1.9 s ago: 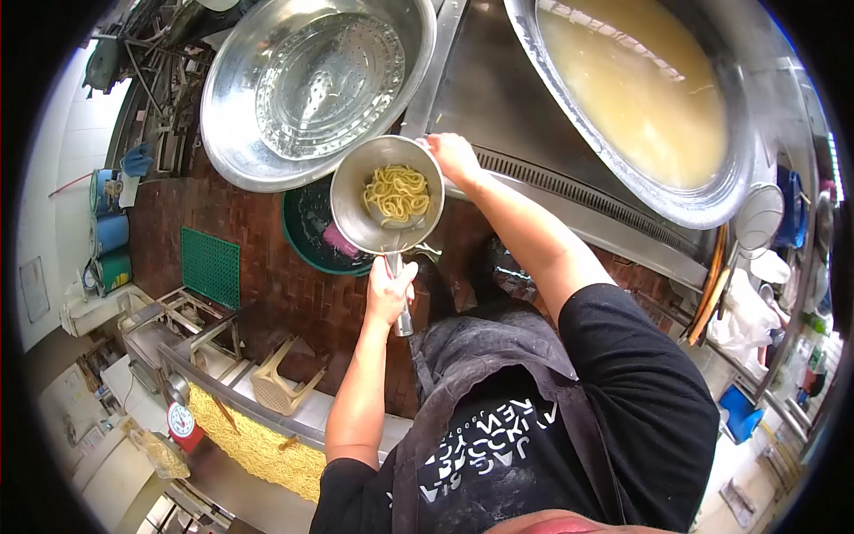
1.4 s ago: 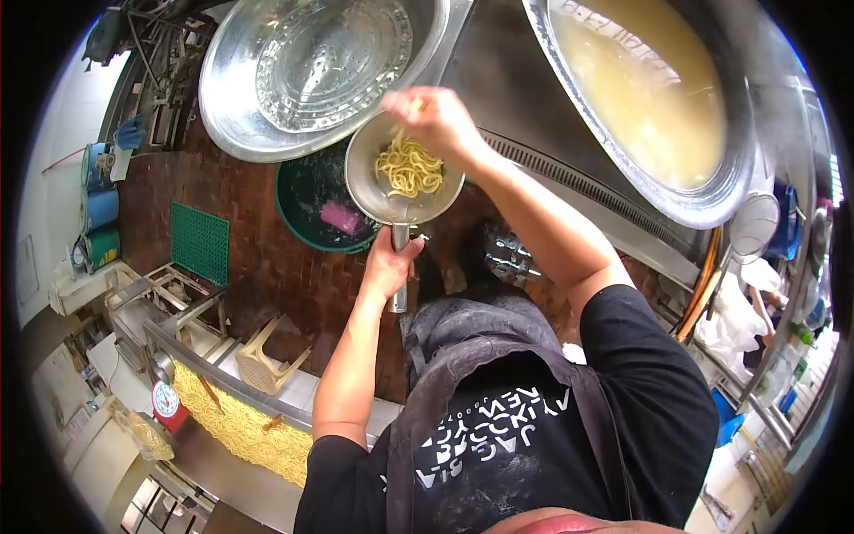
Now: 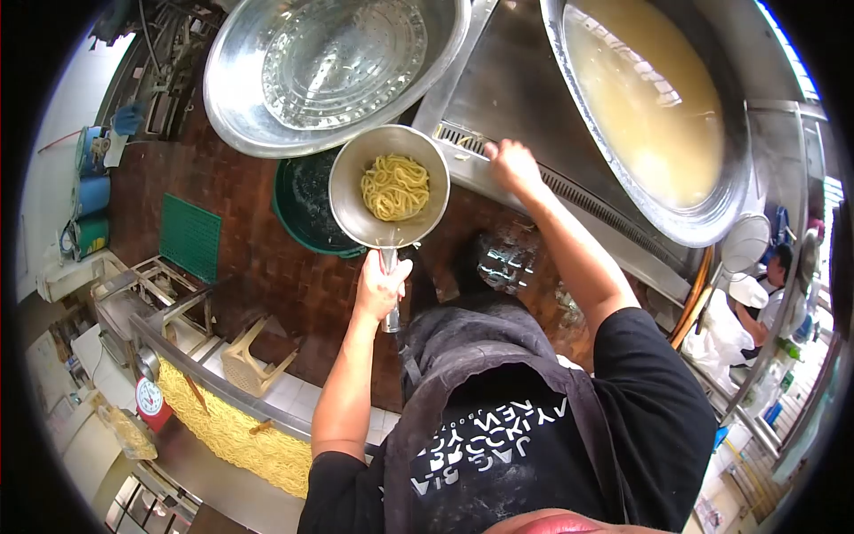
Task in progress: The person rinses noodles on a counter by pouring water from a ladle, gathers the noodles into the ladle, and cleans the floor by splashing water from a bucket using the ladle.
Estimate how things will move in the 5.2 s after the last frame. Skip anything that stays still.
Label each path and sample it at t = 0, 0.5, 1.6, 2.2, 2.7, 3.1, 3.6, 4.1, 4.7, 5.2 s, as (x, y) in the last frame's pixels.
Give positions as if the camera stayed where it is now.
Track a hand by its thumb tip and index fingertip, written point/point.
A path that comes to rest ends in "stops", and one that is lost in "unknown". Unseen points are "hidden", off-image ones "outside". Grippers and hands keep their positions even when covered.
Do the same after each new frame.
steel ladle with handle: (388, 188) (392, 189) (388, 192) (396, 190) (394, 199) (392, 214) (394, 219) (394, 216) (397, 211) (403, 209)
small clump of yellow noodles: (395, 187) (398, 187) (393, 193) (395, 193) (394, 204) (391, 222) (391, 227) (393, 225) (394, 223) (401, 219)
right hand: (489, 148)/(501, 150) (468, 147)/(478, 147) (436, 141)/(439, 140) (479, 111)/(482, 130) (466, 127)/(462, 109) (457, 128)/(459, 123) (457, 125)/(449, 121) (427, 150)/(436, 135) (458, 149)/(467, 148) (430, 160)/(432, 139)

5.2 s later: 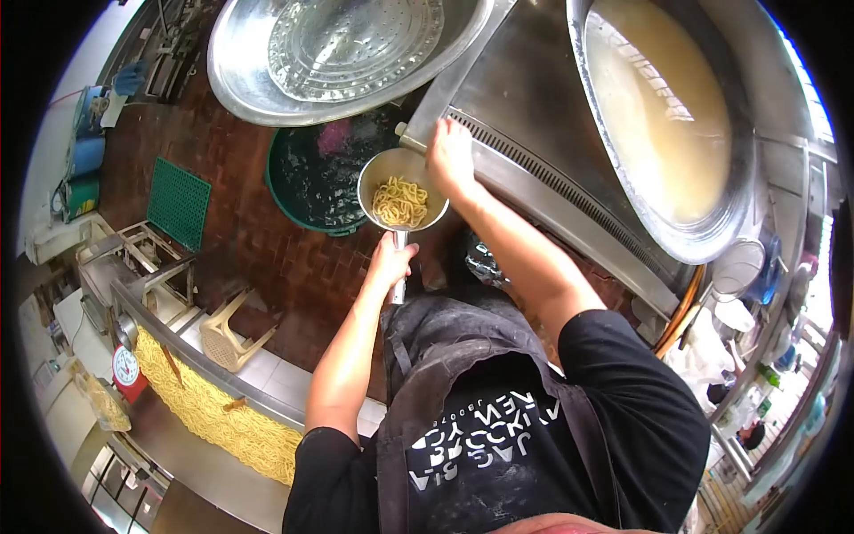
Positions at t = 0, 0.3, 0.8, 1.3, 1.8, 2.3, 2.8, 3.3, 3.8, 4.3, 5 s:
steel ladle with handle: (402, 191) (402, 189) (402, 189) (395, 189) (396, 192) (394, 202) (263, 186) (168, 223) (168, 84) (178, 99) (300, 155)
small clump of yellow noodles: (399, 202) (397, 199) (397, 199) (393, 199) (395, 198) (395, 207) (264, 187) (172, 226) hidden hidden hidden
left hand: (416, 245)/(404, 241) (415, 243)/(404, 238) (413, 243)/(403, 237) (414, 244)/(404, 237) (413, 248)/(401, 242) (403, 247)/(399, 253) (286, 228)/(288, 233) (188, 230)/(192, 231) (189, 92)/(185, 98) (203, 113)/(201, 117) (315, 185)/(306, 181)
right hand: (436, 144)/(441, 123) (447, 151)/(450, 127) (439, 127)/(448, 96) (427, 201)/(409, 183) (431, 197)/(418, 174) (435, 161)/(423, 139) (429, 118)/(454, 103) stops

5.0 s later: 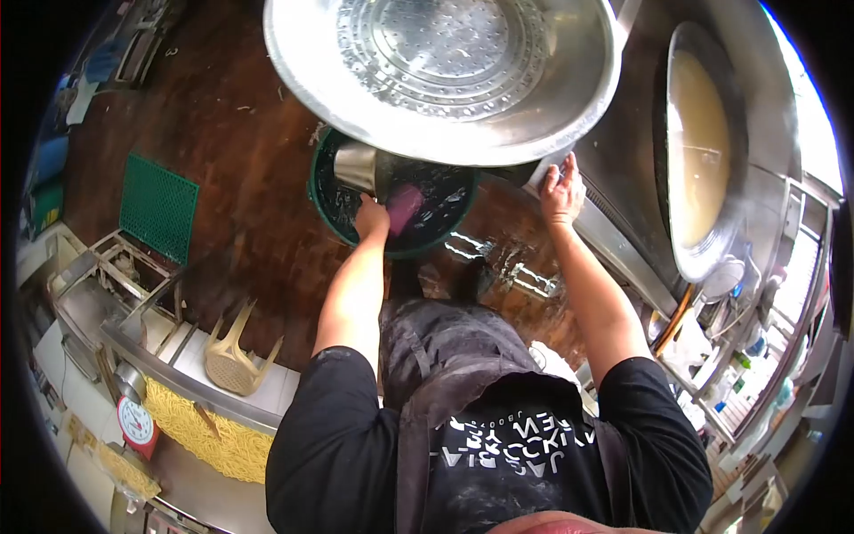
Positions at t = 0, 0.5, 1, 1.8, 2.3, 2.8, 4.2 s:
steel ladle with handle: (360, 168) (383, 204) (522, 278) (611, 228) (633, 227) (644, 219) (587, 175)
left hand: (382, 206)/(366, 199) (412, 261)/(400, 255) (531, 344)/(519, 330) (594, 292)/(578, 284) (611, 285)/(600, 276) (616, 280)/(604, 267) (557, 265)/(553, 244)
right hand: (552, 167)/(572, 155) (555, 170)/(577, 157) (574, 183)/(583, 164) (629, 182)/(631, 171) (607, 168)/(604, 163) (604, 175)/(602, 169) (636, 244)/(635, 249)

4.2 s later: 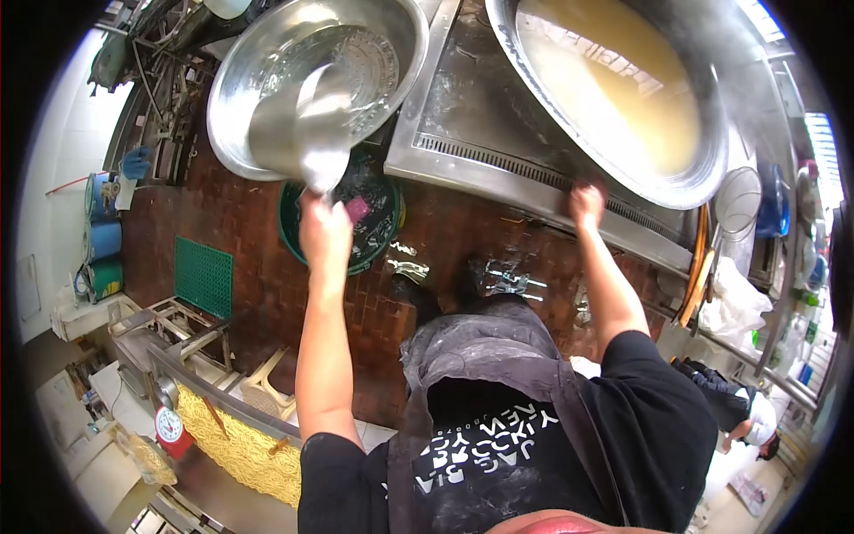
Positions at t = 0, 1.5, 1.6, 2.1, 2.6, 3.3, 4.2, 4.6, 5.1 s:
steel ladle with handle: (304, 129) (344, 232) (339, 234) (401, 146) (459, 97) (474, 91) (485, 74) (385, 118) (287, 239)
left hand: (336, 202)/(318, 187) (350, 279)/(344, 273) (349, 289)/(342, 284) (400, 229)/(386, 221) (455, 164)/(438, 158) (467, 151)/(448, 139) (464, 135)/(453, 119) (407, 193)/(386, 184) (335, 290)/(321, 294)
right hand: (571, 187)/(577, 194) (434, 160)/(444, 155) (436, 159)/(445, 156) (440, 160)/(449, 148) (566, 179)/(565, 180) (505, 143)/(502, 139) (541, 168)/(539, 170) (487, 169)/(487, 170) (411, 148)/(415, 150)

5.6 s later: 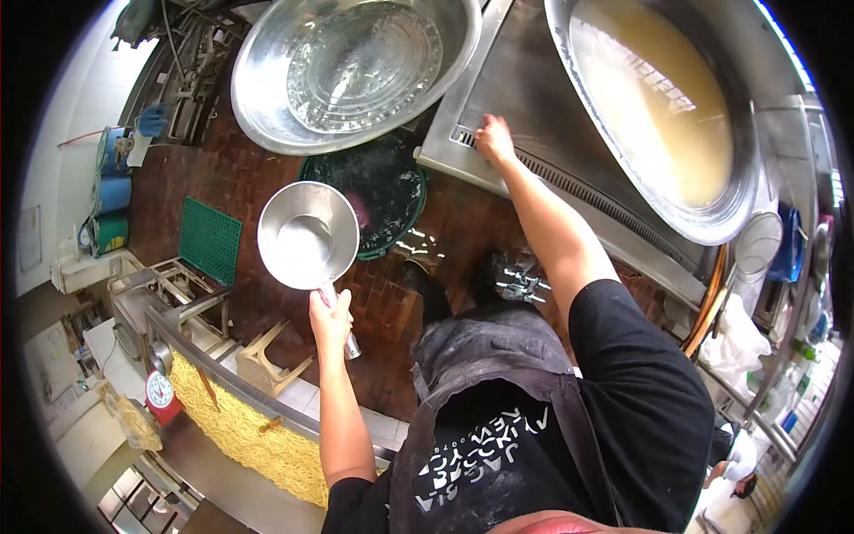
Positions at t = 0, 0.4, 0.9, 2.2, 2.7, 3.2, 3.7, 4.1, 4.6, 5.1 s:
steel ladle with handle: (308, 236) (317, 237) (318, 247) (383, 202) (306, 220) (198, 172) (196, 101) (239, 189) (329, 226) (350, 202)
left hand: (348, 290)/(334, 291) (354, 290)/(341, 291) (357, 297)/(345, 299) (389, 237)/(384, 234) (335, 264)/(330, 257) (222, 222)/(214, 222) (209, 145)/(204, 149) (276, 208)/(265, 214) (357, 235)/(361, 243) (364, 243)/(374, 235)
right hand: (479, 131)/(482, 123) (463, 141)/(460, 141) (456, 140)/(467, 131) (465, 149)/(473, 147) (464, 148)/(473, 147) (467, 150)/(474, 148) (466, 149)/(473, 146) (465, 150)/(473, 146) (464, 153)/(467, 137) (375, 227)/(379, 226)

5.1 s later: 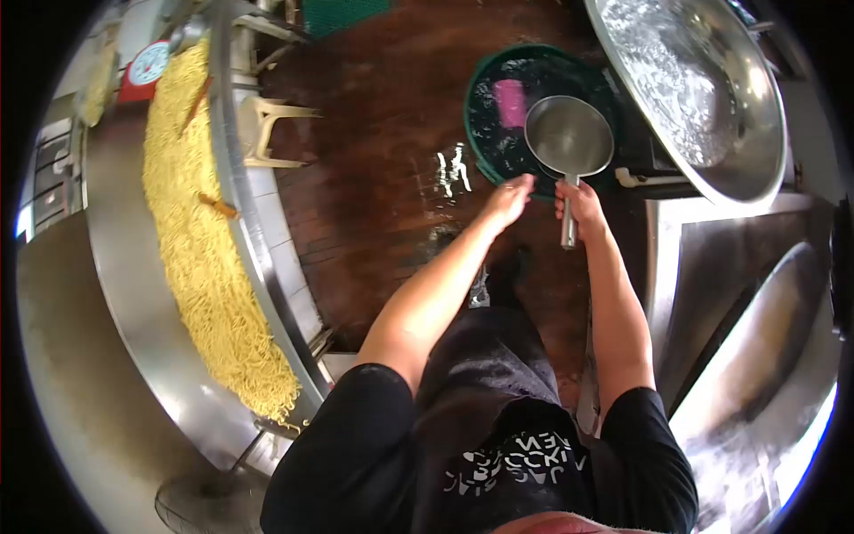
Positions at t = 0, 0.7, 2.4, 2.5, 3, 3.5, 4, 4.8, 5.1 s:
steel ladle with handle: (568, 138) (533, 152) (415, 105) (384, 98) (572, 121) (554, 110) (539, 79) (464, 43) (579, 96)
left hand: (530, 176)/(535, 177) (471, 211)/(469, 210) (395, 144)/(382, 139) (384, 118)/(377, 120) (477, 115)/(454, 110) (471, 123)/(462, 115) (472, 120)/(462, 112) (477, 112)/(465, 108) (471, 119)/(462, 112)
right hand: (558, 183)/(560, 185) (525, 184)/(530, 189) (425, 176)/(434, 160) (416, 158)/(423, 146) (550, 158)/(568, 160) (538, 141)/(545, 146) (533, 127)/(538, 123) (483, 91)/(487, 81) (562, 147)/(576, 136)

